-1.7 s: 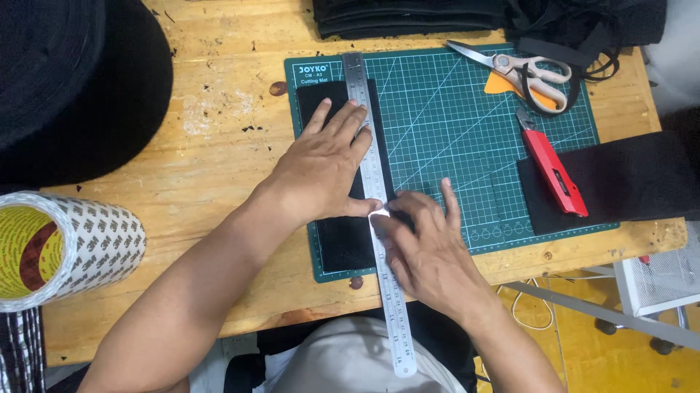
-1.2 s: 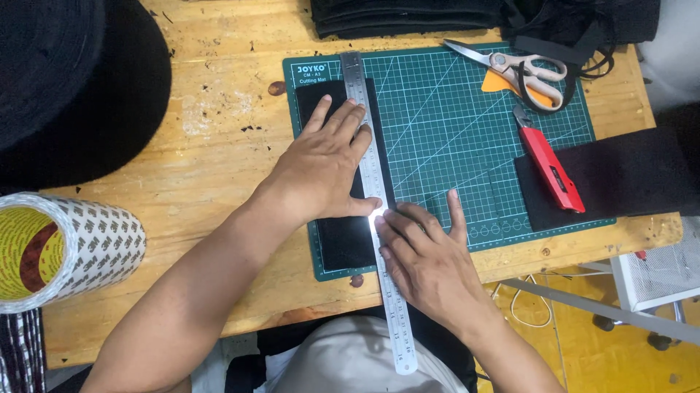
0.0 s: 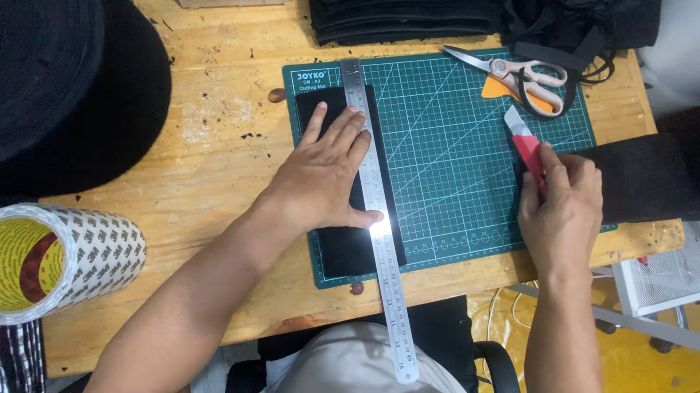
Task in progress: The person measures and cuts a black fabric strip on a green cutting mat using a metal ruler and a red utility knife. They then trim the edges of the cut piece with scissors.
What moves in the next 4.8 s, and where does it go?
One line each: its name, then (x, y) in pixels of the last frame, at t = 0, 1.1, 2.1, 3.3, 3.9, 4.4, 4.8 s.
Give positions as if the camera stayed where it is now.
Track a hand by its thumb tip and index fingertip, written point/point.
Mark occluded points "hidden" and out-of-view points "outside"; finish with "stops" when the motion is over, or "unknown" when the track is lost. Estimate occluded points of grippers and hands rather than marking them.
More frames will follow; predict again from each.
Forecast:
red utility knife: (532, 159) (404, 160) (377, 132) stops
right hand: (532, 177)/(544, 147) (400, 187)/(416, 141) (375, 155)/(389, 110) (369, 153)/(381, 110) (370, 158)/(381, 113) (370, 159)/(379, 115) (374, 163)/(380, 117)

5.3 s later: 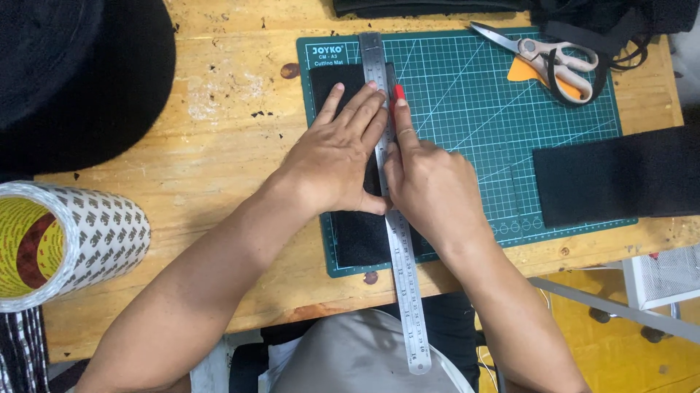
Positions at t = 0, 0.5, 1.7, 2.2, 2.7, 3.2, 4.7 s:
red utility knife: (398, 119) (400, 125) (404, 147) (405, 158) (407, 171) (407, 177) (409, 170)
right hand: (393, 151)/(402, 100) (393, 158)/(402, 105) (398, 183)/(405, 130) (398, 196)/(406, 143) (396, 207)/(408, 155) (399, 215)/(408, 162) (404, 204)/(417, 149)

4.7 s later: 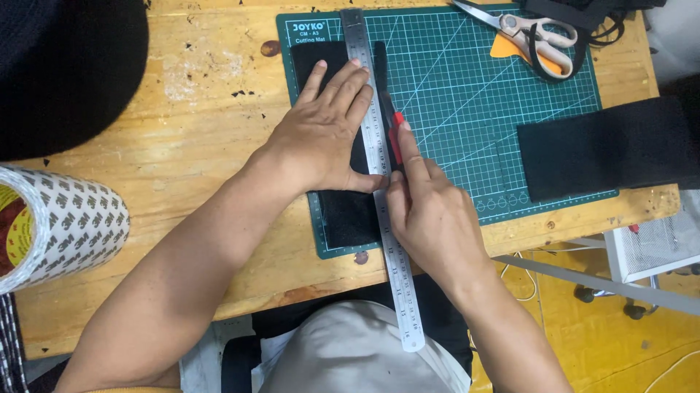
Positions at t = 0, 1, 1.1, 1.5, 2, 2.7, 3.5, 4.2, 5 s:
red utility knife: (396, 145) (392, 150) (392, 152) (394, 167) (395, 173) (400, 187) (401, 198) (404, 209) (409, 233)
right hand: (392, 180)/(403, 124) (390, 185)/(393, 131) (390, 187)/(394, 133) (393, 204)/(393, 145) (392, 208)/(396, 154) (395, 224)/(399, 168) (397, 239)/(400, 181) (397, 249)/(402, 192) (403, 279)/(409, 221)

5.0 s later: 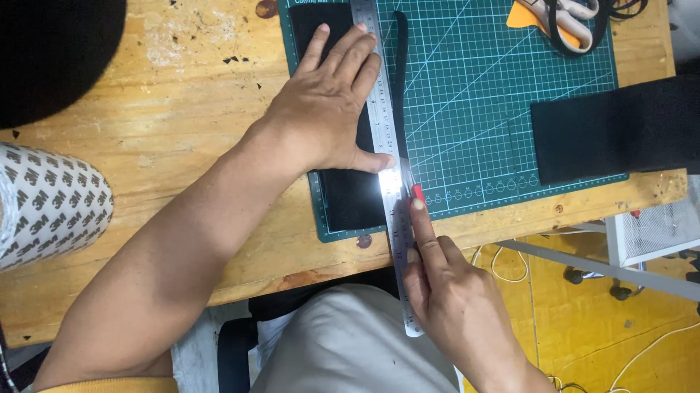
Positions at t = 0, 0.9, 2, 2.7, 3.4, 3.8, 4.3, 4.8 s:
red utility knife: (417, 216) (419, 237) (426, 255) (429, 272) (476, 246) (425, 186) (413, 177) (412, 193)
right hand: (410, 263)/(418, 203) (413, 283)/(420, 226) (416, 306)/(426, 250) (420, 319)/(428, 265) (472, 292)/(497, 233) (418, 229)/(436, 169) (405, 219)/(419, 159) (404, 233)/(415, 176)

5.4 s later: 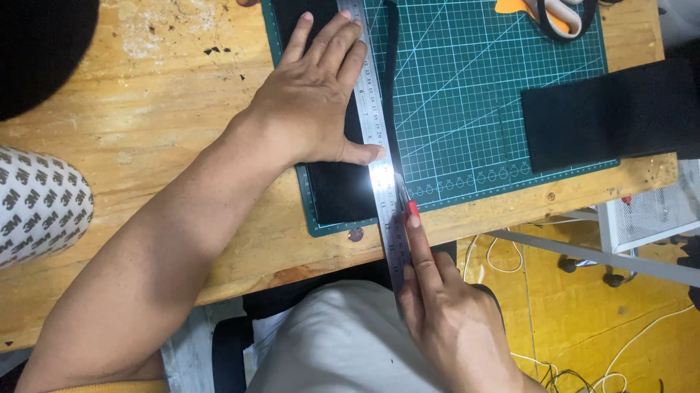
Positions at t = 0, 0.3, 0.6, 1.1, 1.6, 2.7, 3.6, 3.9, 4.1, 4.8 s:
red utility knife: (412, 233) (417, 250) (420, 260) (423, 267) (408, 167) (413, 233) (431, 215) (406, 165) (402, 167) (407, 209)
right hand: (405, 279)/(415, 221) (411, 299)/(421, 239) (415, 306)/(420, 250) (425, 320)/(431, 258) (403, 213)/(416, 151) (407, 282)/(413, 223) (431, 267)/(439, 203) (402, 208)/(411, 147) (398, 211)/(407, 147) (403, 253)/(408, 193)

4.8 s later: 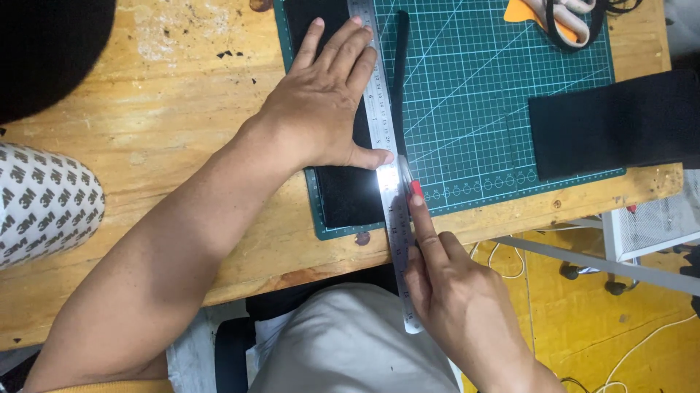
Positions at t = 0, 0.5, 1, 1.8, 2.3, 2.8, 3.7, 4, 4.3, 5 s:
red utility knife: (416, 214) (415, 173) (407, 173) (421, 238) (432, 209) (487, 112) (525, 76) stops
metal ruler: (385, 152) (385, 152) (385, 152) (385, 152) (385, 152) (385, 152) (385, 152) (385, 139) (395, 143) (371, 144)
black fabric piece: (336, 111) (336, 111) (336, 111) (336, 111) (336, 111) (336, 111) (336, 111) (343, 119) (355, 121) (334, 92)
thin black fabric offcut: (397, 112) (397, 112) (397, 112) (397, 112) (397, 112) (397, 112) (397, 112) (394, 126) (443, 56) (389, 90)
left hand: (392, 164)/(374, 45) (391, 165)/(375, 48) (392, 165)/(374, 48) (390, 164)/(374, 47) (389, 164)/(374, 46) (380, 150)/(378, 48) (336, 51)/(282, 7) (330, 54)/(293, 4) (334, 43)/outside outside
right hand: (410, 258)/(417, 198) (412, 218)/(422, 157) (403, 216)/(409, 155) (419, 288)/(421, 228) (427, 255)/(440, 195) (478, 148)/(486, 95) (395, 40)/(430, 3) (351, 115)/(367, 59) (375, 110)/(384, 47) (367, 119)/(400, 70)

